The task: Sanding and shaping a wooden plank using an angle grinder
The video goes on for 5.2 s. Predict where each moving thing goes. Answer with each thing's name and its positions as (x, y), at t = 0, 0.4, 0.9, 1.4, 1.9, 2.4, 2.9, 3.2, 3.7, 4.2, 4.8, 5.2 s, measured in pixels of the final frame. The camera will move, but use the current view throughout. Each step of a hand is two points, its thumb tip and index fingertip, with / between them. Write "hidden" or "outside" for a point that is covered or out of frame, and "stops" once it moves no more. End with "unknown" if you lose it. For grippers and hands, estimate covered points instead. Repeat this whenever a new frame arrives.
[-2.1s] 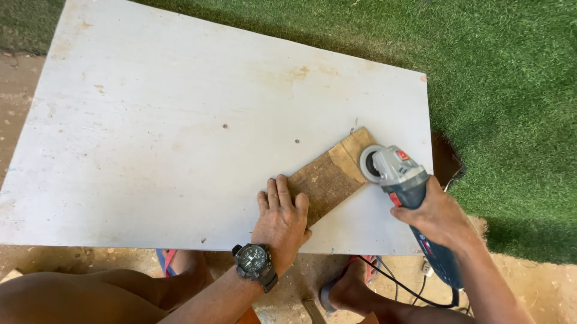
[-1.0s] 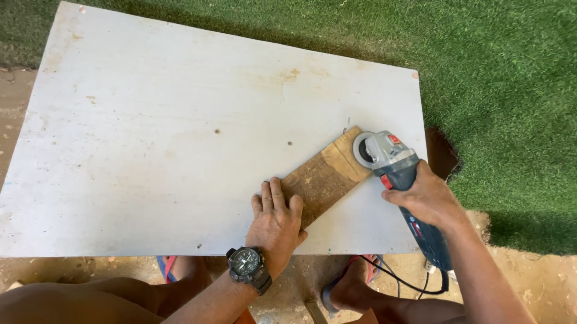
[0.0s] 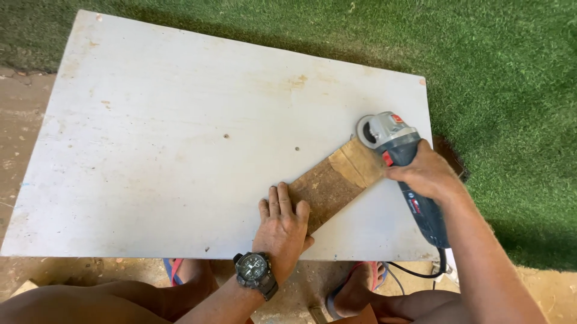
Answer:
blue and silver angle grinder: (407, 164) (390, 191) (411, 210) (411, 217) (414, 214) (401, 212) (398, 207) (400, 200) (394, 195) (386, 193) (374, 196) (377, 188)
left hand: (310, 239)/(296, 215) (311, 240)/(292, 209) (306, 239)/(293, 209) (304, 241)/(291, 209) (303, 240)/(292, 210) (302, 239)/(290, 208) (306, 239)/(283, 205) (304, 238)/(283, 209) stops
right hand: (386, 178)/(410, 152) (369, 209)/(388, 168) (390, 227)/(414, 195) (390, 236)/(413, 203) (394, 233)/(419, 203) (382, 231)/(405, 198) (379, 226)/(402, 193) (381, 215)/(406, 186) (376, 211)/(401, 182) (368, 210)/(391, 179) (357, 210)/(380, 178) (358, 206)/(380, 173)

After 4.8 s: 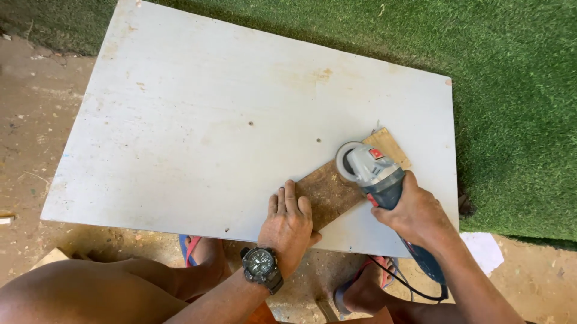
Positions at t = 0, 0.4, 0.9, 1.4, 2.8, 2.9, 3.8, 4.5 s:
blue and silver angle grinder: (392, 197) (395, 189) (387, 191) (382, 192) (400, 224) (409, 221) (405, 228) (414, 222)
right hand: (374, 209)/(399, 179) (376, 205)/(400, 175) (369, 209)/(394, 174) (365, 208)/(389, 173) (384, 239)/(407, 206) (390, 237)/(414, 205) (388, 247)/(410, 213) (394, 238)/(418, 203)

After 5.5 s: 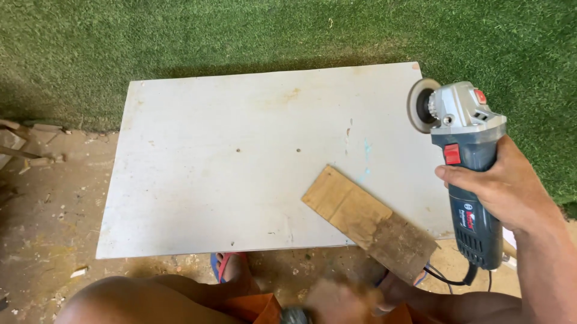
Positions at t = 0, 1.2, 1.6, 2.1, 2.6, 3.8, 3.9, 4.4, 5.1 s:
blue and silver angle grinder: (469, 167) (413, 198) (388, 195) (407, 182) (413, 174) (404, 182) (397, 189) (393, 200) (396, 178)
short wooden plank: (370, 223) (318, 180) stops
left hand: (363, 296)/(367, 292) (309, 238)/(287, 193) (312, 236)/(288, 212) stops
right hand: (443, 173)/(461, 141) (391, 218)/(417, 179) (374, 215)/(397, 185) (387, 201)/(414, 169) (393, 192)/(422, 161) (383, 205)/(406, 166) (380, 210)/(401, 178) (379, 218)/(400, 185) (380, 200)/(402, 167)

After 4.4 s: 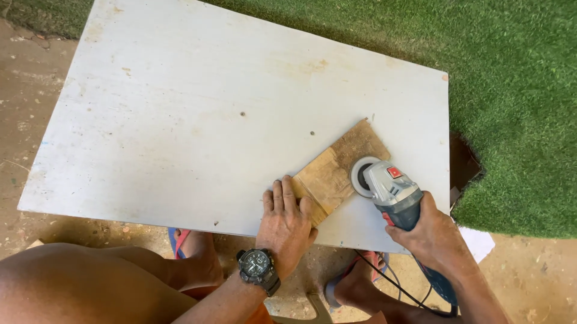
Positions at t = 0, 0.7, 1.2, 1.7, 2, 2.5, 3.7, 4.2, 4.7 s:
blue and silver angle grinder: (407, 214) (416, 194) (407, 192) (407, 188) (398, 192) (391, 189) (395, 175) (391, 170) (393, 165)
right hand: (389, 229)/(415, 201) (396, 212)/(423, 184) (387, 208)/(412, 178) (387, 206)/(412, 176) (380, 208)/(404, 176) (374, 203)/(399, 172) (377, 190)/(402, 159) (374, 186)/(399, 153) (376, 185)/(399, 149)

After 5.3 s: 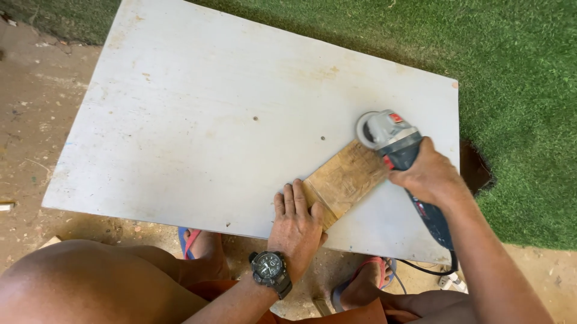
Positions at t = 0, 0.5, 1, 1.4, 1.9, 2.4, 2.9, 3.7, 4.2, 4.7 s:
blue and silver angle grinder: (408, 162) (395, 172) (426, 171) (419, 172) (418, 172) (451, 177) (418, 168) (411, 184) (422, 174) (409, 171)
left hand: (321, 233)/(308, 211) (319, 234)/(308, 210) (320, 236)/(308, 205) (314, 234)/(314, 198) stops
right hand: (390, 180)/(414, 149) (380, 190)/(402, 155) (403, 185)/(429, 155) (398, 188)/(422, 157) (397, 188)/(422, 157) (423, 189)/(448, 160) (396, 184)/(422, 155) (391, 201)/(415, 171) (398, 191)/(424, 159) (388, 188)/(411, 157)

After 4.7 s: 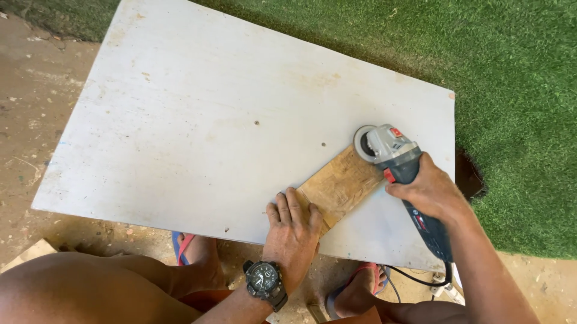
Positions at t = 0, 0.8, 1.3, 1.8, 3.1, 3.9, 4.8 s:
blue and silver angle grinder: (407, 176) (402, 177) (416, 170) (414, 171) (425, 207) (422, 200) (414, 194)
right hand: (387, 193)/(409, 162) (382, 195)/(402, 158) (394, 186)/(417, 156) (392, 186)/(414, 155) (406, 219)/(429, 189) (401, 214)/(425, 182) (394, 210)/(414, 178)

